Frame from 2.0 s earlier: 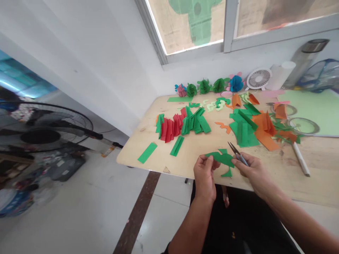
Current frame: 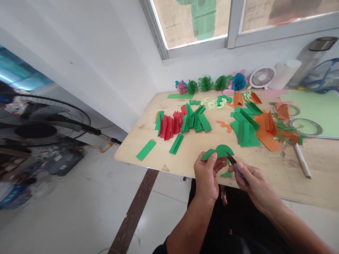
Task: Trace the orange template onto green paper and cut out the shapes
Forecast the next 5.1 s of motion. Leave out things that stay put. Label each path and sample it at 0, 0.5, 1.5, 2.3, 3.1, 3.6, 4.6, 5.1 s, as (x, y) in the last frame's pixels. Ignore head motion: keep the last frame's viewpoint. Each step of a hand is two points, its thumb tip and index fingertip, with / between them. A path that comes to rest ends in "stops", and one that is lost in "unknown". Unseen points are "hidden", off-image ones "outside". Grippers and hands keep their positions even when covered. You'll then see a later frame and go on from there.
small thread snips: (236, 167) (235, 166) (235, 164) (234, 162) (234, 161) (247, 154) (237, 167) (234, 168)
right hand: (236, 162)/(231, 174) (235, 162)/(229, 174) (236, 163)/(232, 175) (237, 162)/(232, 174) (236, 161)/(232, 172) (238, 158)/(238, 163) (239, 163)/(230, 170) (234, 163)/(230, 174)

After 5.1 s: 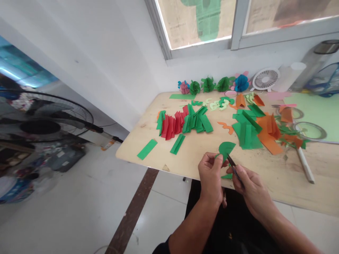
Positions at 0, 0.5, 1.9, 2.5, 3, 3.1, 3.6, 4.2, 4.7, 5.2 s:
green paper cutout shape: (226, 151) (225, 150) (224, 152) (223, 156) (223, 157) (224, 158) (225, 160) (227, 161) stops
right hand: (235, 165)/(231, 176) (234, 164)/(230, 174) (234, 165)/(228, 175) (234, 168)/(229, 180) (234, 168)/(229, 180) (235, 168)/(230, 179) (237, 169)/(232, 181) (237, 168)/(243, 187) (237, 167)/(235, 180) (239, 167)/(247, 187)

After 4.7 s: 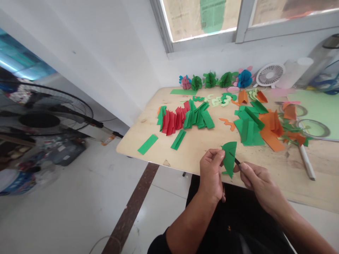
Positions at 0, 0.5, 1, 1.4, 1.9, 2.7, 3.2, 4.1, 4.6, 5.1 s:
small thread snips: (238, 164) (239, 164) (241, 166) (241, 165) (240, 164) (240, 163) (240, 163) (246, 151) (257, 149) (242, 162)
green paper cutout shape: (229, 157) (230, 158) (232, 159) (233, 160) (231, 159) (231, 158) (232, 158) (233, 164) (219, 159) (222, 157)
left hand: (226, 151)/(222, 156) (226, 153)/(223, 158) (227, 155)/(224, 160) (228, 155)/(224, 161) (228, 153)/(223, 159) (227, 152)/(223, 158) (228, 152)/(223, 157) (232, 158)/(226, 161) (217, 151)/(213, 158) (216, 149)/(213, 155)
right hand: (239, 163)/(236, 176) (241, 163)/(249, 183) (242, 164)/(249, 183) (241, 163)/(251, 183) (240, 163)/(251, 184) (239, 161)/(249, 182) (238, 161)/(247, 180) (235, 156)/(237, 160) (243, 153)/(245, 158) (233, 164)/(231, 167)

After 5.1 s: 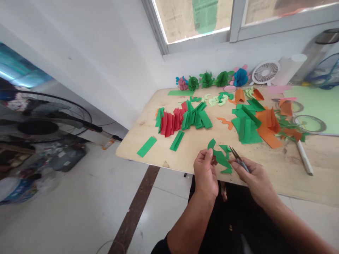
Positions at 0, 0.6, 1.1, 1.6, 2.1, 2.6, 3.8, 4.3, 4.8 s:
small thread snips: (240, 160) (242, 158) (244, 154) (240, 164) (235, 170) (234, 169) stops
green paper cutout shape: (219, 156) (224, 151) (230, 156) (223, 151) (224, 151) (223, 152) (227, 153) stops
left hand: (213, 149)/(210, 154) (227, 160)/(224, 164) (231, 163)/(226, 166) (218, 153)/(215, 157) (220, 152)/(214, 155) (220, 152)/(214, 155) (224, 155)/(219, 158) stops
right hand: (231, 163)/(230, 165) (231, 161)/(233, 166) (234, 157)/(235, 161) (242, 163)/(233, 170) (238, 168)/(232, 181) (236, 168)/(235, 185) (235, 166)/(232, 179) stops

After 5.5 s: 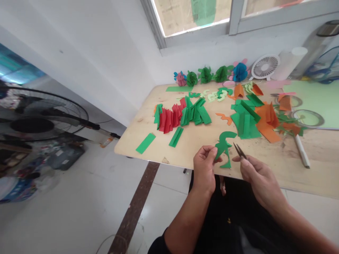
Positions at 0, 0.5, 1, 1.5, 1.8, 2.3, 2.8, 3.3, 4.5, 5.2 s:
small thread snips: (242, 155) (236, 144) (234, 159) stops
left hand: (219, 148)/(215, 151) (229, 156)/(225, 160) (222, 149)/(217, 153) (225, 151)/(219, 153) stops
right hand: (240, 159)/(233, 163) (228, 148)/(231, 154) (237, 159)/(230, 171) (236, 158)/(231, 171) (236, 158)/(231, 170) (235, 158)/(231, 170) (235, 158)/(232, 171) (234, 159)/(230, 172) (234, 159)/(230, 172) (235, 159)/(234, 174)

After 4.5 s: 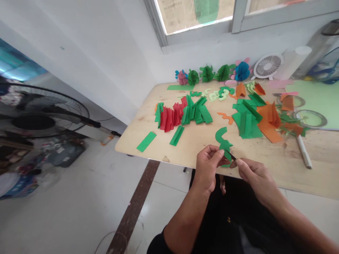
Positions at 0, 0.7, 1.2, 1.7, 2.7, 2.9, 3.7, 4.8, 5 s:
small thread snips: (235, 159) (235, 158) (235, 157) (247, 150) (255, 150) (249, 146) (266, 152) (277, 156) (294, 159)
green paper cutout shape: (224, 144) (224, 144) (224, 142) (224, 144) (210, 141) (202, 139) (200, 142) stops
left hand: (228, 150)/(221, 154) (227, 151)/(221, 153) (227, 150)/(221, 152) (227, 152)/(222, 155) (211, 144)/(210, 149) (202, 141)/(201, 144) (234, 155)/(241, 150) (241, 111)/(230, 123) (274, 84)/(263, 103)
right hand: (235, 159)/(231, 172) (236, 159)/(235, 174) (235, 158)/(233, 171) (241, 155)/(236, 159) (245, 152)/(247, 159) (244, 147)/(243, 151) (258, 150)/(253, 151) (270, 154)/(262, 154) (286, 157)/(275, 155)

